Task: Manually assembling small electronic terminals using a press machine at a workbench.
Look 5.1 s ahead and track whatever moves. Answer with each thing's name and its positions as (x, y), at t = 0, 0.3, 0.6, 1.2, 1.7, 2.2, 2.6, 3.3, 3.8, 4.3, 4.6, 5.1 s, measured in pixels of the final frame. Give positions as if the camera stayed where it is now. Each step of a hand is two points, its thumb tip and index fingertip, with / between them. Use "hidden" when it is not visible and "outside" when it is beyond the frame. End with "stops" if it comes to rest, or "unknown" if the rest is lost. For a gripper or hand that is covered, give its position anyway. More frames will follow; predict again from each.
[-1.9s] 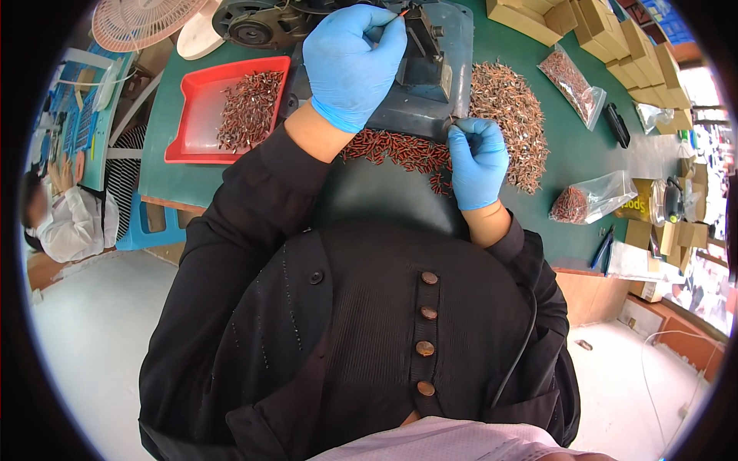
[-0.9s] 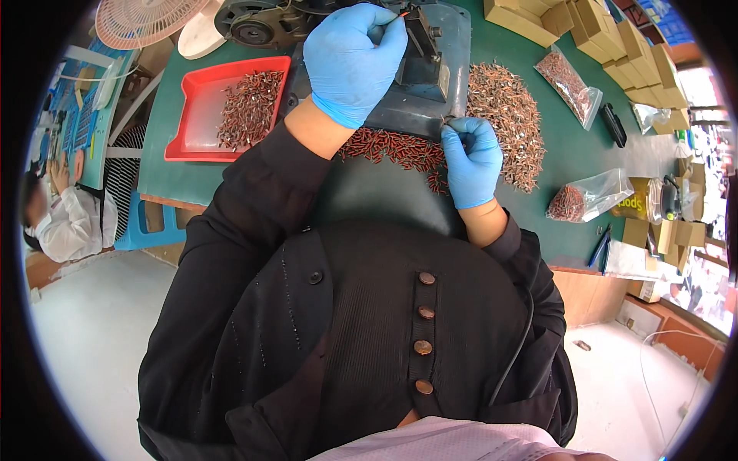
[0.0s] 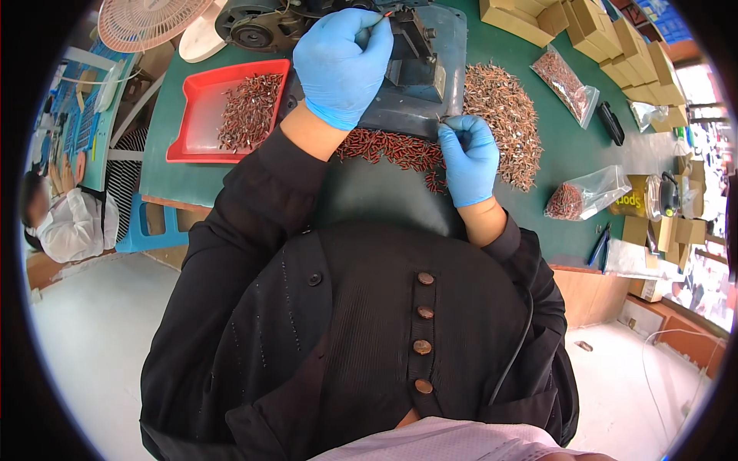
red-sleeved short wire: (387, 14) (382, 19) (378, 15) (379, 15) (374, 4) hidden hidden hidden hidden hidden hidden hidden
small copper terminal: (441, 119) (417, 76) (388, 18) (387, 17) (379, 8) hidden hidden hidden hidden hidden hidden hidden
small copper terminal: hidden hidden hidden hidden hidden hidden hidden (389, 262) (377, 274) (406, 271) (402, 272) (391, 250)
left hand: (391, 22)/(387, 21) (375, 27)/(373, 23) (371, 24)/(367, 19) (374, 23)/(371, 17) (366, 14)/(363, 9) (283, 99)/(279, 93) (250, 134)/(244, 127) (329, 272)/(326, 271) (367, 281)/(368, 277) (393, 277)/(403, 266) (392, 279)/(399, 266) (344, 207)/(343, 198)
right hand: (440, 129)/(445, 126) (422, 90)/(428, 87) (389, 28)/(398, 31) (388, 24)/(395, 28) (398, 23)/(402, 21) (508, 191)/(509, 185) (492, 200)/(497, 197) (398, 268)/(393, 259) (388, 274)/(377, 262) (410, 273)/(412, 264) (406, 273)/(409, 269) (400, 254)/(402, 251)

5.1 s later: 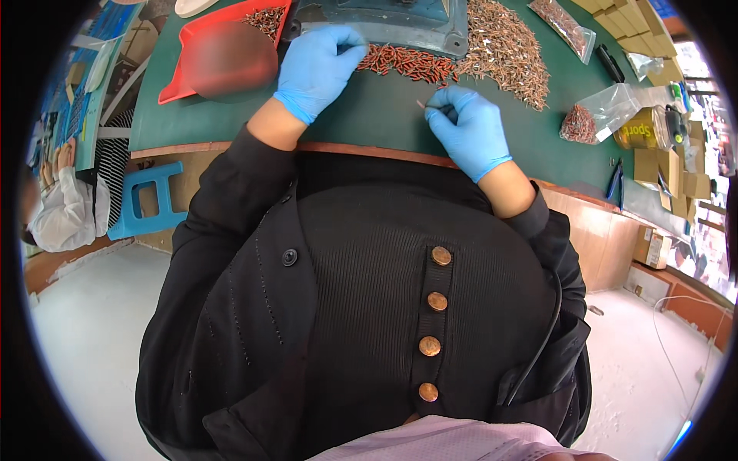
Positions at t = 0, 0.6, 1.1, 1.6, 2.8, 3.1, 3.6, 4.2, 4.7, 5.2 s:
small copper terminal: (421, 105) (410, 101) (364, 71) (301, 122) (249, 179) (307, 84) outside outside outside outside
red-sleeved short wire: hidden hidden (358, 84) (298, 123) (226, 200) (279, 105) outside outside outside outside
left hand: (365, 54)/(364, 49) (360, 64)/(358, 59) (348, 91)/(360, 93) (291, 129)/(302, 126) (228, 211)/(229, 202) (274, 115)/(276, 108) outside outside outside outside
right hand: (432, 109)/(434, 106) (419, 107)/(421, 105) (369, 86)/(372, 78) (313, 127)/(309, 119) (255, 186)/(251, 183) (309, 96)/(311, 88) outside outside outside outside

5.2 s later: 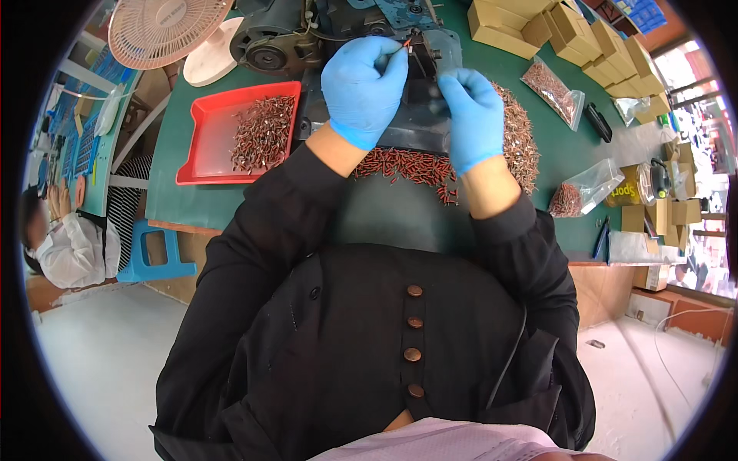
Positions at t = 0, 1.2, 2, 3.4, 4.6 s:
small copper terminal: (411, 48) (449, 265) (449, 288) (441, 300) (439, 287)
red-sleeved short wire: (406, 44) (443, 268) (440, 290) (434, 297) (431, 286)
left hand: (402, 56)/(399, 55) (429, 272)/(433, 273) (424, 296)/(434, 291) (417, 306)/(425, 288) (414, 293)/(425, 289)
right hand: (443, 79)/(438, 80) (457, 266)/(458, 260) (453, 289)/(458, 285) (447, 305)/(444, 300) (441, 288)/(439, 278)

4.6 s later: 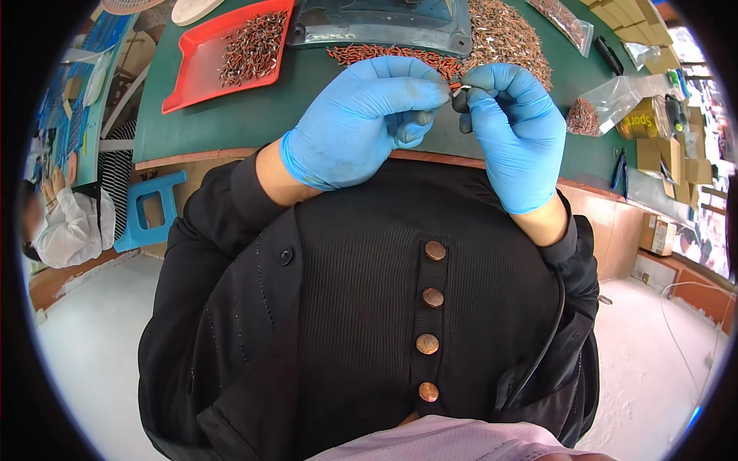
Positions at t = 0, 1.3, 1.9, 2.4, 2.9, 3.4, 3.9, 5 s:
small copper terminal: (465, 88) (454, 83) (453, 82) (447, 80) (435, 89) hidden hidden hidden
red-sleeved short wire: (454, 86) (446, 81) (444, 80) (435, 83) (430, 90) hidden hidden hidden
left hand: (432, 90)/(446, 88) (425, 83)/(434, 82) (423, 82)/(431, 83) (415, 88)/(422, 88) (413, 90)/(420, 91) (243, 42)/(238, 40) (320, 30)/(323, 21) (471, 72)/(475, 67)
right hand: (468, 96)/(463, 82) (461, 92)/(458, 80) (453, 94)/(457, 69) (453, 91)/(453, 73) (448, 96)/(444, 79) (497, 91)/(497, 84) (483, 96)/(484, 89) (532, 81)/(539, 65)

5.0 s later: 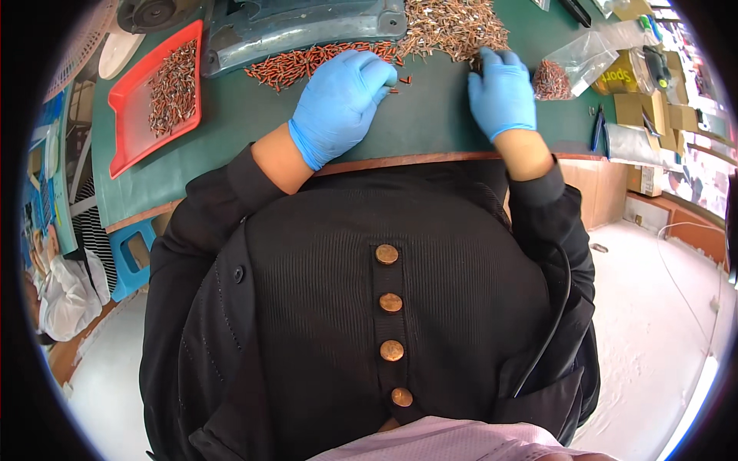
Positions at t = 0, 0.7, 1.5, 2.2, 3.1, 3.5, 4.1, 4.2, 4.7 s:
red-sleeved short wire: (393, 90) (379, 71) (383, 93) (338, 96) (306, 64) (312, 76) (294, 87) (291, 85) (291, 91)
small copper terminal: hidden hidden (395, 97) (350, 97) (327, 52) (311, 49) (305, 70) (313, 61) (304, 77)
left hand: (386, 90)/(389, 83) (374, 75)/(378, 63) (380, 103)/(389, 82) (327, 111)/(332, 87) (299, 81)/(294, 59) (304, 99)/(296, 69) (287, 106)/(283, 79) (278, 102)/(276, 78) (282, 108)/(274, 88)
right hand: (476, 72)/(482, 48) (430, 91)/(443, 83) (401, 107)/(393, 107) (365, 98)/(344, 110) (332, 65)/(332, 56) (321, 66)/(328, 54) (315, 87)/(324, 75) (321, 85)/(325, 69) (312, 91)/(312, 76)

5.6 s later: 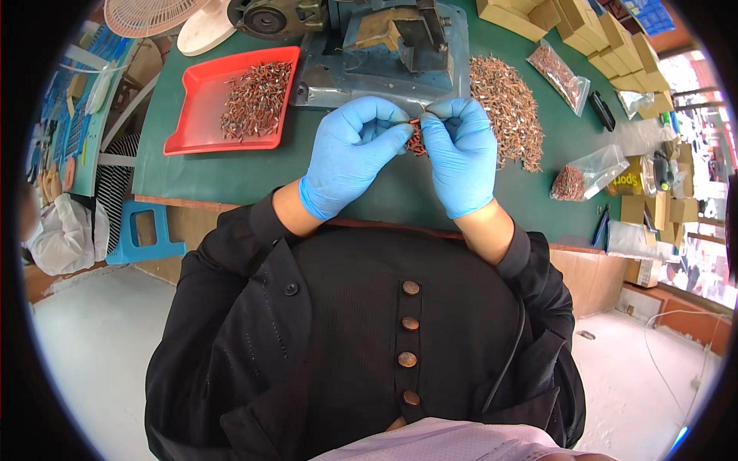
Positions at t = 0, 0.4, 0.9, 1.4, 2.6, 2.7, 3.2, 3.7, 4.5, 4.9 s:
red-sleeved short wire: (413, 121) (415, 26) outside outside hidden hidden hidden hidden hidden hidden
small copper terminal: (424, 113) (428, 22) outside outside hidden hidden hidden hidden hidden hidden
left hand: (404, 133)/(405, 122) (407, 36)/(403, 34) outside outside (280, 123)/(274, 111) (307, 129)/(303, 115) (401, 180)/(402, 168) (401, 170)/(397, 163) (431, 178)/(442, 167) (435, 181)/(441, 170)
right hand: (423, 120)/(430, 111) (429, 34)/(434, 34) outside outside (504, 190)/(506, 181) (509, 189)/(511, 182) (500, 197)/(505, 191) (468, 192)/(468, 181) (455, 184)/(456, 178) (454, 189)/(463, 181)

